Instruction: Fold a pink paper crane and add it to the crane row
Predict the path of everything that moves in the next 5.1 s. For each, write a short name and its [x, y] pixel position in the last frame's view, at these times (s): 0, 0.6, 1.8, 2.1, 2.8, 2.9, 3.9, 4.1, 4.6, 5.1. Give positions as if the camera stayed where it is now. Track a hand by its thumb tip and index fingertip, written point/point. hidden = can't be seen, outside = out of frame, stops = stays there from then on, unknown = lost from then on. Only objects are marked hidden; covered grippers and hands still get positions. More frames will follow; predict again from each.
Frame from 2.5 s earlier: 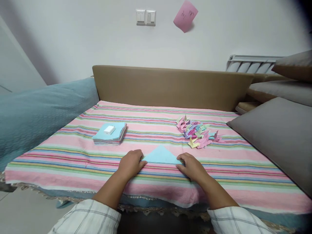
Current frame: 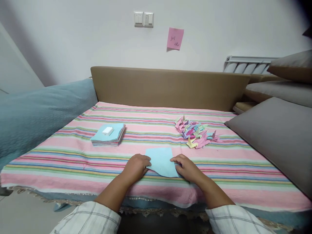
light blue origami paper sheet: [161, 161] [161, 162] [159, 155] stops
left hand: [147, 168]/[151, 168] [145, 168]/[151, 166] [149, 159]/[145, 157] [158, 168]/[160, 160] unknown
right hand: [178, 166]/[170, 161] [173, 172]/[168, 163] [171, 158]/[175, 164] [171, 159]/[175, 163] [168, 163]/[165, 161] [167, 164]/[163, 162] [177, 162]/[171, 164] [177, 163]/[171, 164] [173, 161]/[172, 155] [173, 162]/[171, 158]

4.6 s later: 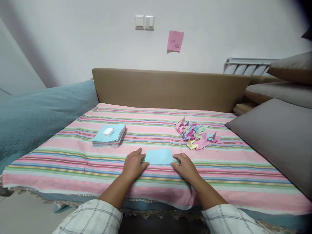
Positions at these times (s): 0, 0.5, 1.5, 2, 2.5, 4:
light blue origami paper sheet: [159, 157] [160, 157] [159, 163] [159, 165] [160, 163] [159, 156]
left hand: [147, 163]/[146, 157] [144, 163]/[146, 160] [149, 174]/[148, 173] unknown
right hand: [173, 163]/[172, 156] [174, 164]/[171, 159] [172, 173]/[167, 174] [171, 182]/[166, 175] [178, 169]/[170, 164] [167, 167]/[163, 163]

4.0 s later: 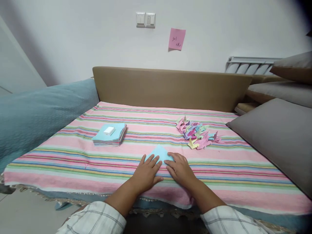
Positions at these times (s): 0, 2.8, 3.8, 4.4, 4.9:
light blue origami paper sheet: [160, 155] [161, 159] [162, 156] [162, 161] [161, 162]
right hand: [168, 166]/[164, 162] [182, 154]/[182, 152] [178, 163]/[177, 163] [175, 159]/[172, 155] [168, 166]/[164, 163]

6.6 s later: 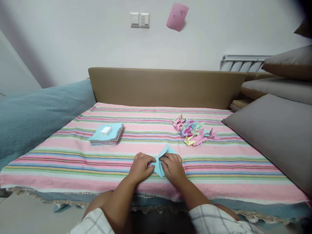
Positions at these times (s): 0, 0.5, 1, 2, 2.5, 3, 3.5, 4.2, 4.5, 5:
left hand: [153, 166]/[156, 163] [151, 167]/[157, 157] [149, 165]/[158, 161] [154, 167]/[158, 165] [156, 166]/[159, 166] [163, 180]/[161, 159] [163, 178]/[160, 159] [158, 168]/[159, 167] [154, 162]/[155, 162] [153, 161]/[153, 162]
right hand: [163, 162]/[159, 161] [160, 164]/[158, 162] [161, 166]/[160, 164] [176, 156]/[177, 164] unknown

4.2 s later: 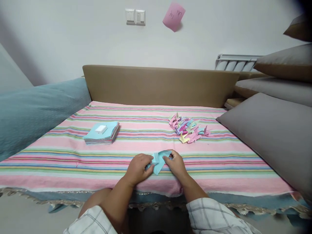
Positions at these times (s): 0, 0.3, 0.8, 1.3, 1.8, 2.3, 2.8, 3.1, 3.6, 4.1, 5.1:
left hand: [153, 166]/[153, 165] [149, 160]/[150, 160] [147, 159]/[148, 159] [148, 159]/[148, 162] [148, 160]/[147, 162] [148, 160]/[148, 161] [151, 162]/[156, 160] [154, 165]/[158, 163] [155, 166]/[159, 167] [155, 171]/[158, 162] [158, 173]/[160, 169]
right hand: [165, 156]/[164, 153] [165, 156]/[164, 152] [168, 155]/[162, 153] [166, 158]/[159, 160] [165, 157]/[157, 153] [164, 156]/[155, 155] [167, 155]/[159, 160] [167, 155]/[160, 159] [162, 159]/[161, 157] [162, 160]/[157, 158] [163, 156]/[160, 158]

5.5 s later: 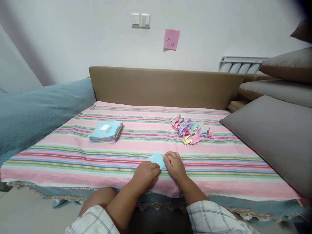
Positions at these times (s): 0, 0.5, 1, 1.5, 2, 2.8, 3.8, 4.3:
left hand: [158, 173]/[161, 173] [149, 164]/[153, 165] [142, 163]/[148, 157] [144, 162]/[147, 158] [145, 161]/[146, 161] [150, 166]/[153, 162] [154, 164]/[155, 158] [155, 165]/[156, 158]
right hand: [165, 156]/[163, 158] [163, 160]/[160, 159] [163, 162]/[160, 160] [162, 162]/[159, 160] [162, 162]/[159, 159] [159, 164]/[157, 160] stops

